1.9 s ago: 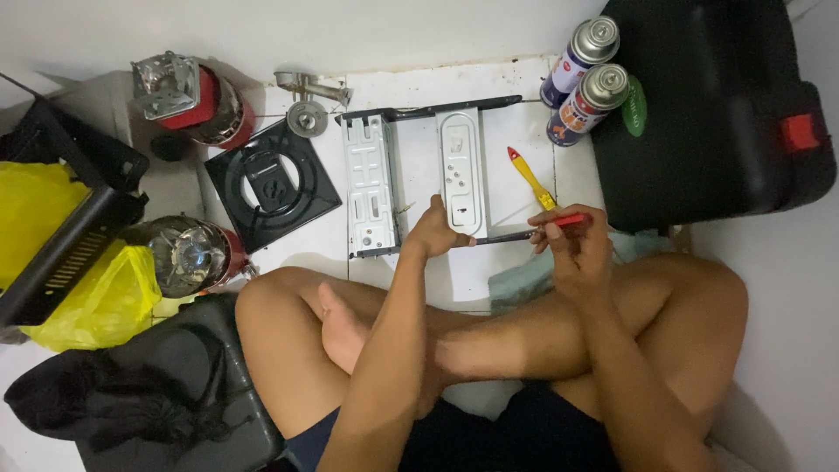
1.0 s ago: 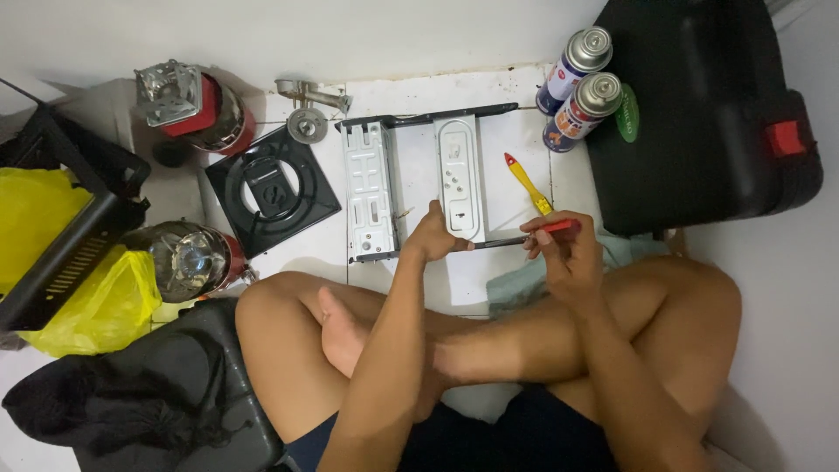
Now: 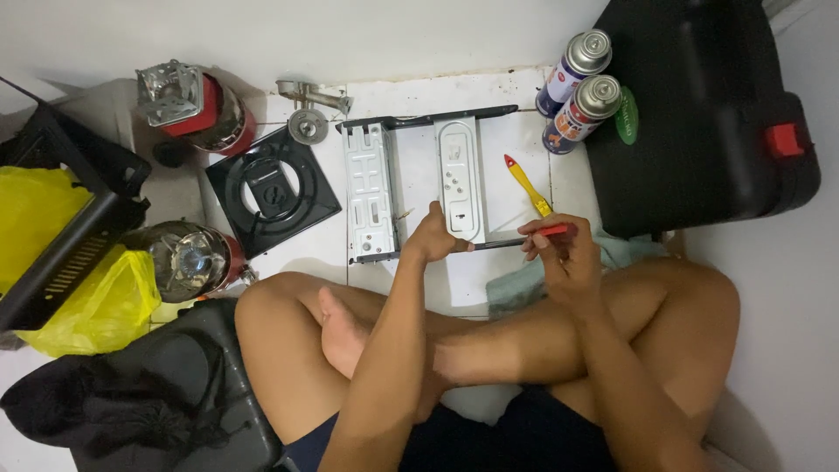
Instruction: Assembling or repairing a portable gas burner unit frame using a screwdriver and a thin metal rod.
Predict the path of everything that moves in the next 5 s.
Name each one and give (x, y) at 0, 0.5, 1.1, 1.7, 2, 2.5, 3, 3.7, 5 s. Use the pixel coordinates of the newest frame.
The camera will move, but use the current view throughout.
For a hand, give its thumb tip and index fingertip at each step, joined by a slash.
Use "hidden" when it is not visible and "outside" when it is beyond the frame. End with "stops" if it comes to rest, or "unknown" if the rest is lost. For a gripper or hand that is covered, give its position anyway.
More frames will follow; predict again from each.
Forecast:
red-handled screwdriver: (530, 237) (530, 236) (530, 237) (521, 244) (512, 245) (510, 245) (509, 243) (509, 239) (490, 242)
right hand: (540, 233)/(545, 222) (540, 235)/(546, 222) (540, 235)/(544, 224) (518, 247)/(530, 235) (503, 251)/(520, 238) (523, 254)/(523, 229) (518, 240)/(540, 235) (517, 255)/(520, 221) (517, 232)/(515, 234)

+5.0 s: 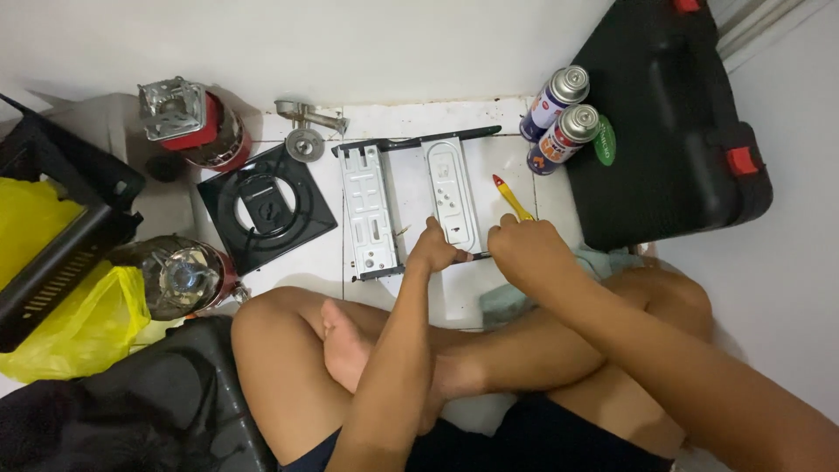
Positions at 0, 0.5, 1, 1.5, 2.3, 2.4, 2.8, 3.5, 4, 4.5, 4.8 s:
red-handled screwdriver: (486, 254) (496, 251) (501, 251) (499, 250) (495, 250) (498, 250) (498, 249) (504, 251) (481, 250) stops
right hand: (512, 245)/(509, 246) (528, 247)/(517, 237) (535, 249)/(523, 239) (514, 244)/(521, 234) (510, 240)/(519, 245) (520, 251)/(518, 244) (525, 245)/(528, 255) (528, 257)/(526, 257) (503, 247)/(511, 264) (509, 252)/(518, 266) (505, 243)/(511, 260)

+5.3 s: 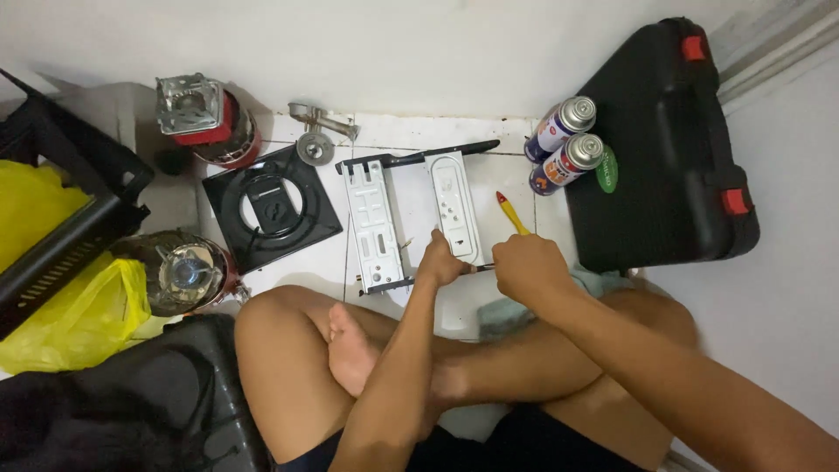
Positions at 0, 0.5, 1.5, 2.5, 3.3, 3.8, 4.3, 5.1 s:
red-handled screwdriver: (490, 266) (494, 266) (490, 264) (493, 263) (550, 260) (537, 252) stops
left hand: (471, 270)/(444, 239) (471, 270)/(444, 240) (469, 267)/(442, 237) (469, 266)/(439, 239) (452, 252)/(423, 236) (283, 197)/(282, 194) (267, 223)/(266, 223) (289, 229)/(285, 233)
right hand: (511, 262)/(514, 276) (515, 258)/(518, 276) (509, 258)/(512, 275) (514, 267)/(514, 273) (555, 274)/(554, 266) stops

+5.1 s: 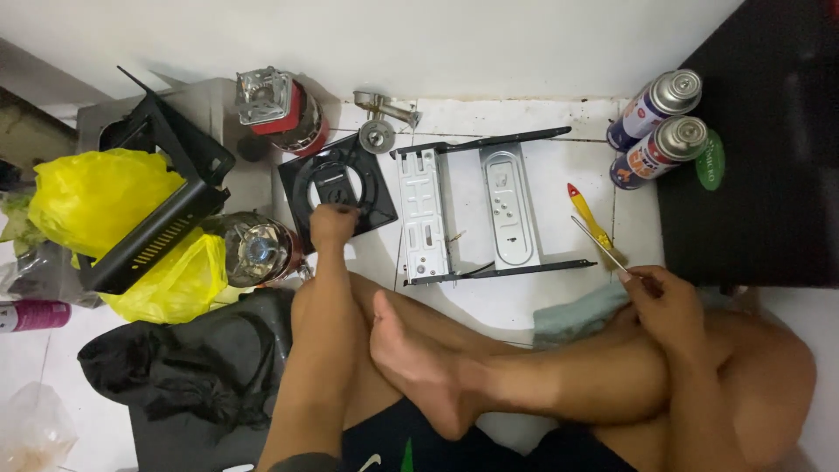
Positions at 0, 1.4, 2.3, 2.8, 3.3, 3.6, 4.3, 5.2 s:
red-handled screwdriver: (612, 257) (604, 252) (603, 238) (609, 241) (610, 244) (609, 247) (595, 255) (591, 248)
left hand: (355, 212)/(352, 215) (362, 202)/(361, 199) (510, 235)/(519, 237) (516, 235)/(524, 241) (518, 238)/(523, 245) (516, 239)/(520, 244) (516, 233)/(521, 239) (496, 219)/(505, 221)
right hand: (625, 280)/(626, 276) (620, 281)/(622, 262) (648, 229)/(633, 232) (659, 228)/(641, 234) (656, 232)/(642, 237) (647, 239)/(637, 241) (618, 258)/(613, 251) (623, 258)/(616, 250)

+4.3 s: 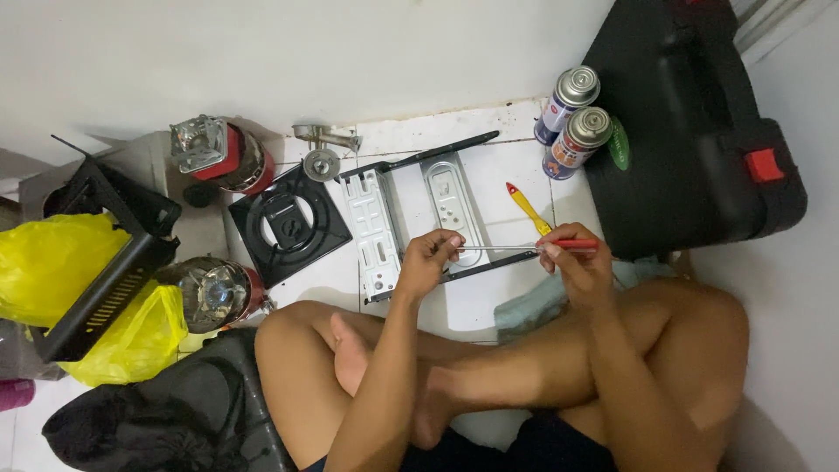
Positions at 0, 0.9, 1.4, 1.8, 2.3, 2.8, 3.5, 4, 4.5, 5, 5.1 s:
red-handled screwdriver: (528, 246) (522, 241) (518, 244) (517, 244) (516, 240) (503, 244) (506, 246) (504, 244) (507, 243) (513, 234) (513, 234)
left hand: (457, 238)/(464, 243) (438, 227)/(447, 227) (433, 225)/(443, 224) (433, 225)/(442, 224) (433, 224)/(443, 223) (427, 223)/(435, 220) (429, 223)/(438, 224) (428, 223)/(437, 220) (433, 225)/(439, 219) (447, 230)/(450, 225) (453, 234)/(455, 228)
right hand: (549, 246)/(544, 241) (551, 246)/(544, 239) (541, 252)/(535, 244) (541, 251)/(535, 246) (543, 247)/(536, 239) (521, 260)/(521, 246) (530, 247)/(524, 250) (529, 246)/(522, 249) (535, 247)/(540, 235) (541, 240)/(557, 226) (542, 239)/(558, 225)

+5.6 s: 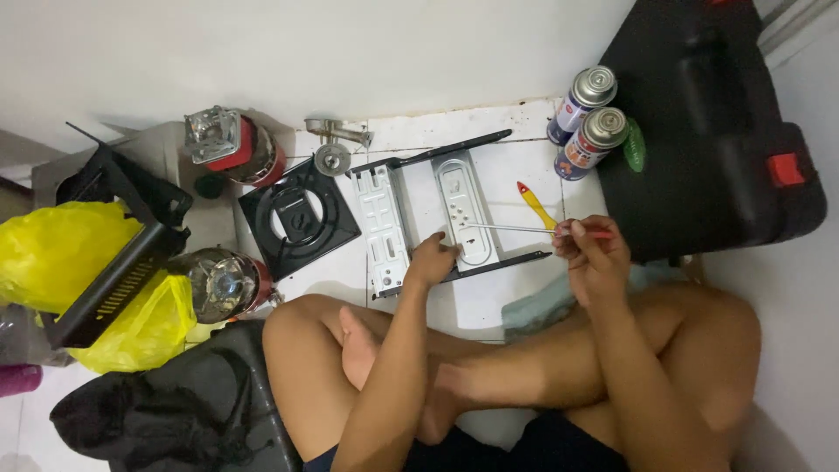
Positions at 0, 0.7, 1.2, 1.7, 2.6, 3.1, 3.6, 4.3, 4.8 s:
red-handled screwdriver: (541, 231) (536, 239) (536, 240) (537, 241) (536, 244) (529, 249) (525, 252) stops
left hand: (456, 250)/(441, 237) (457, 273)/(449, 240) (456, 284)/(468, 245) (458, 283)/(464, 260) (460, 281)/(468, 260) (462, 279)/(471, 258) (467, 274)/(475, 252) stops
right hand: (577, 227)/(584, 222) (564, 226)/(577, 221) (564, 227)/(575, 220) (564, 228)/(574, 220) (557, 230)/(570, 223) (542, 239)/(556, 232) (531, 247)/(542, 239) stops

